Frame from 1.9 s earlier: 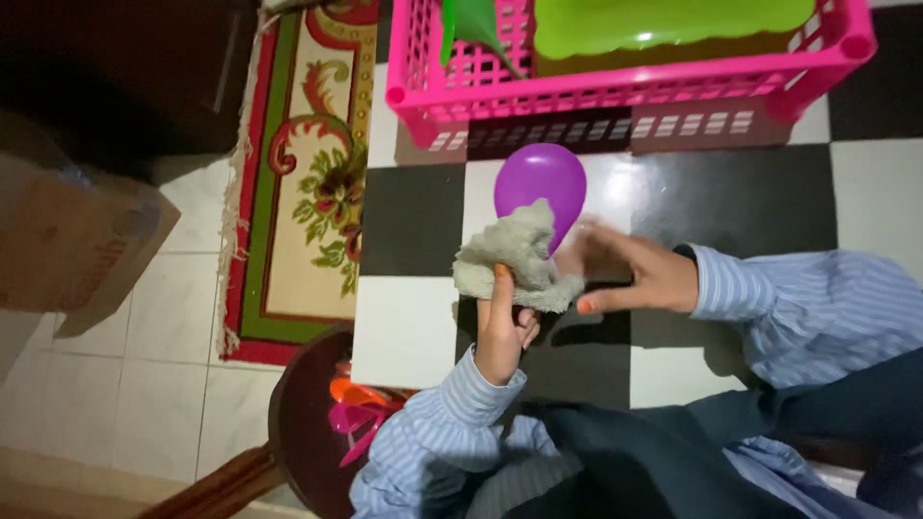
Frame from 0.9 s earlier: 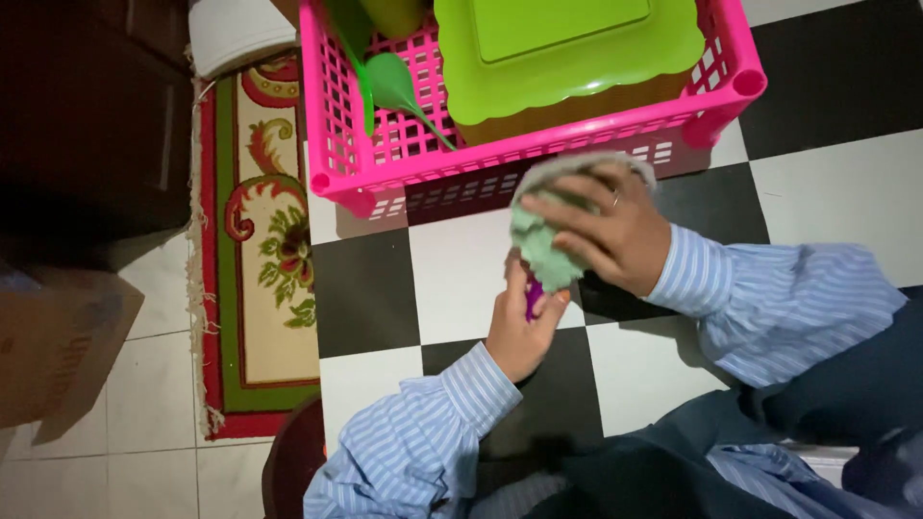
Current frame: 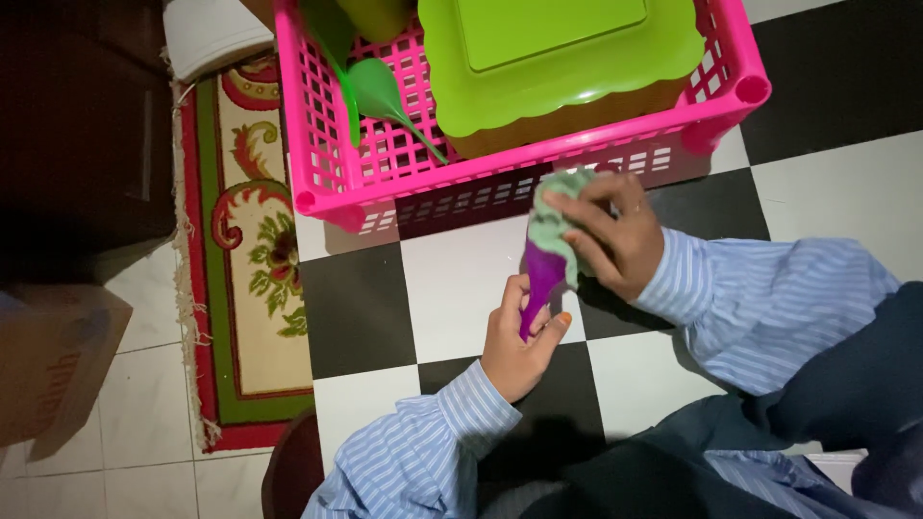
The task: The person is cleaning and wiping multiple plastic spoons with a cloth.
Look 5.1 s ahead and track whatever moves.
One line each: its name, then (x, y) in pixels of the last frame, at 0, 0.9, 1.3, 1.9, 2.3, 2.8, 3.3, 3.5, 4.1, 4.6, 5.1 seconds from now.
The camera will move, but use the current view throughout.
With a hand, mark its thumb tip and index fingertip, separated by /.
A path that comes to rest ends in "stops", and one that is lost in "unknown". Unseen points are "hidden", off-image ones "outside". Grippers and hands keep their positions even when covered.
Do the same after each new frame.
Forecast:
purple plastic spoon: (544, 267) (534, 249) (535, 264) (544, 259) (539, 245) (546, 253) (572, 259) (557, 244) (526, 231) (539, 248) (544, 191)
pale green cloth: (558, 219) (538, 284) (556, 232) (578, 220) (544, 281) (585, 220) (618, 225) (604, 188) (549, 238) (561, 191) (549, 232)
left hand: (566, 318)/(546, 291) (559, 320)/(533, 287) (565, 324)/(542, 292) (567, 325)/(544, 293) (561, 321)/(537, 288) (545, 297)/(541, 291) (539, 307)/(578, 314) (512, 279)/(548, 315) (535, 293)/(539, 289) (550, 305)/(542, 308) (542, 297)/(540, 292)
right hand: (572, 234)/(554, 201) (551, 312)/(511, 293) (581, 236)/(547, 206) (585, 206)/(557, 174) (555, 312)/(514, 290) (590, 195)/(578, 190) (616, 251)/(580, 218) (598, 228)/(583, 176) (569, 277)/(532, 255) (564, 258)/(534, 198) (553, 281)/(522, 255)

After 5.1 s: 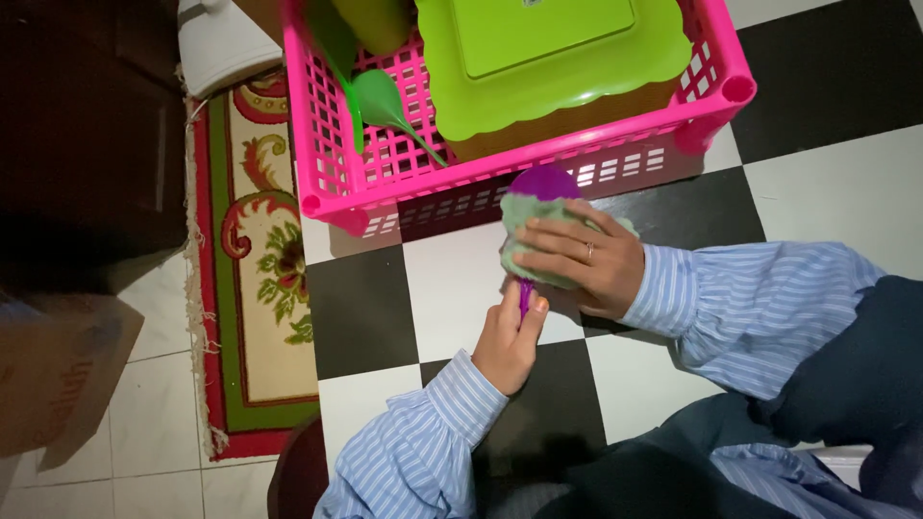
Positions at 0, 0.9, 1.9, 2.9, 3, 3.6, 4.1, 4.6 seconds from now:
purple plastic spoon: (539, 195) (557, 204) (545, 201) (557, 193) (554, 180) (536, 202) (543, 201) (551, 188)
pale green cloth: (545, 234) (550, 249) (551, 240) (561, 230) (558, 222) (555, 212) (554, 214) (555, 229)
left hand: (540, 298)/(538, 294) (528, 288)/(537, 323) (520, 277)/(530, 315) (537, 281)/(536, 319) (535, 278)/(538, 316) (537, 281)/(550, 312) (535, 280)/(547, 313) (539, 282)/(543, 306)
right hand: (551, 282)/(518, 255) (540, 298)/(532, 284) (554, 288)/(540, 278) (560, 266)/(542, 265) (560, 268)/(537, 253) (555, 270)/(539, 245) (551, 269)/(531, 245) (561, 259)/(538, 263)

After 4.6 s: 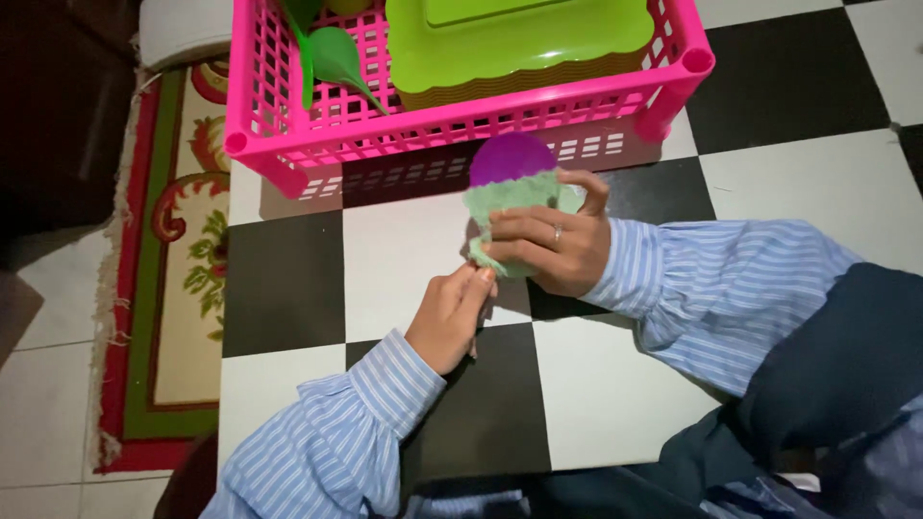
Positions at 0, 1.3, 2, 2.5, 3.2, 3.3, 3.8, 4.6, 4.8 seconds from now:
purple plastic spoon: (509, 173) (498, 241) (487, 262) (473, 254) (470, 230) (472, 230) (493, 286) (508, 339) (508, 331)
pale green cloth: (509, 216) (502, 227) (506, 201) (489, 209) (498, 201) (502, 198) (495, 257) (522, 303) (528, 263)
left hand: (487, 270)/(491, 299) (471, 268)/(495, 264) (466, 258)/(486, 237) (449, 258)/(466, 230) (460, 250)/(485, 250) (465, 250)/(489, 260) (481, 265)/(491, 259) (510, 290)/(486, 254) (500, 305)/(497, 257)
right hand: (513, 250)/(488, 249) (504, 266)/(478, 250) (521, 241)/(484, 211) (537, 244)/(475, 218) (533, 239)/(488, 202) (536, 237)/(495, 191) (530, 260)/(488, 246) (534, 309)/(503, 279) (530, 260)/(509, 232)

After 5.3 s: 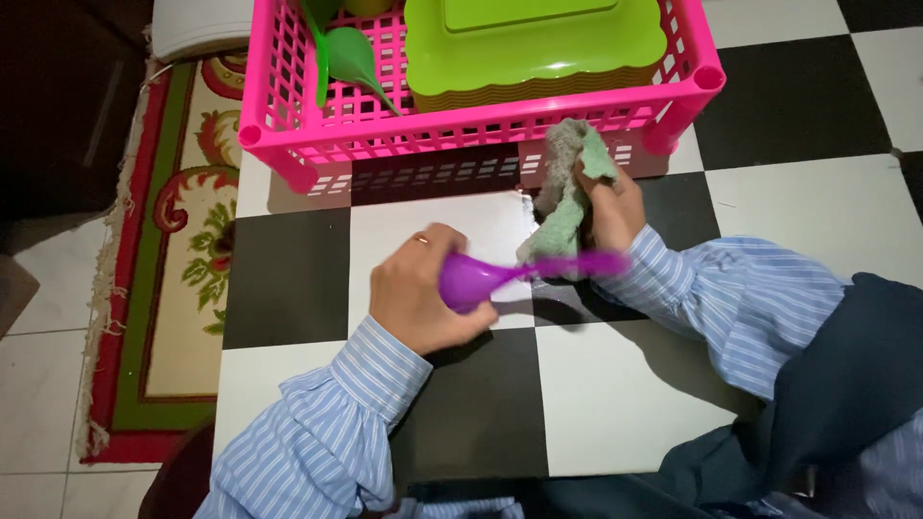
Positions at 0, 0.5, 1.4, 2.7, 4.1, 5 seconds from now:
purple plastic spoon: (508, 274) (496, 253) (480, 278) (510, 233) (503, 240) (494, 227)
pale green cloth: (565, 187) (483, 284) (515, 201) (507, 208) (535, 215) (571, 219)
left hand: (486, 307)/(467, 255) (506, 305)/(482, 262) (501, 323)/(485, 273) (505, 287)/(501, 238) (493, 278)/(474, 245) (476, 256)/(460, 231)
right hand: (584, 169)/(574, 157) (531, 301)/(483, 283) (536, 250)/(508, 204) (542, 240)/(515, 218) (540, 215)/(532, 201) (569, 205)/(565, 188)

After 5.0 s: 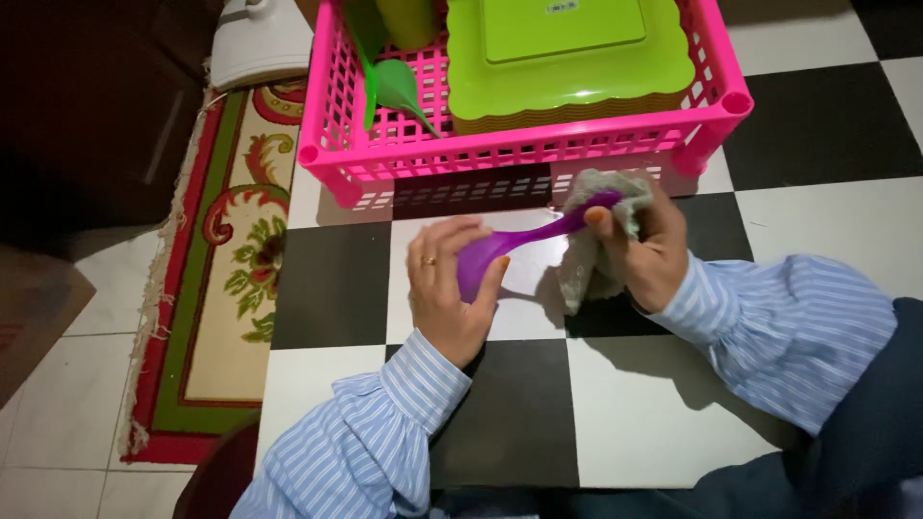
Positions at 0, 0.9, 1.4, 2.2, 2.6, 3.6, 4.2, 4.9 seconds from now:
purple plastic spoon: (519, 239) (425, 78) stops
pale green cloth: (596, 231) (459, 198) (270, 421) outside outside outside outside (408, 345)
orange plastic ladle: hidden hidden (332, 449) (332, 449) (305, 456) (184, 487) (188, 473) (406, 360)
left hand: (504, 262)/(490, 239) (442, 253)/(413, 226) (219, 500)/(216, 483) (318, 505)/(310, 507) (386, 450)/(385, 460) outside/(254, 508) outside/(283, 518) (410, 435)/(432, 425)
right hand: (594, 218)/(590, 202) (459, 215)/(447, 195) (274, 418)/(265, 415) outside outside outside outside (450, 372)/(400, 393)

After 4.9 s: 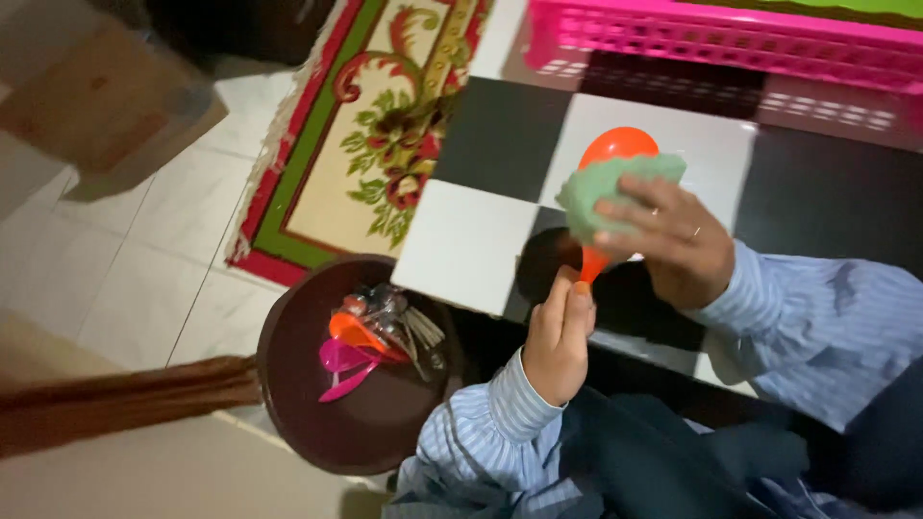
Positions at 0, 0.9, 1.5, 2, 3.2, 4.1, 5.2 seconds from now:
pale green cloth: (613, 195) outside (899, 151) (880, 188) (874, 165) (889, 145) (904, 227)
orange plastic ladle: (606, 209) (897, 176) (889, 170) (890, 166) (915, 147) (893, 163) outside
left hand: (579, 288)/(591, 290) (820, 248)/(808, 248) (813, 251)/(793, 252) (785, 259)/(772, 272) (812, 217)/(806, 230) (814, 242)/(802, 245) (850, 230)/(856, 181)
right hand: (640, 237)/(598, 236) outside (911, 213)/(892, 193) (880, 241)/(865, 226) (859, 214)/(875, 175) (883, 198)/(862, 168) (897, 235)/outside

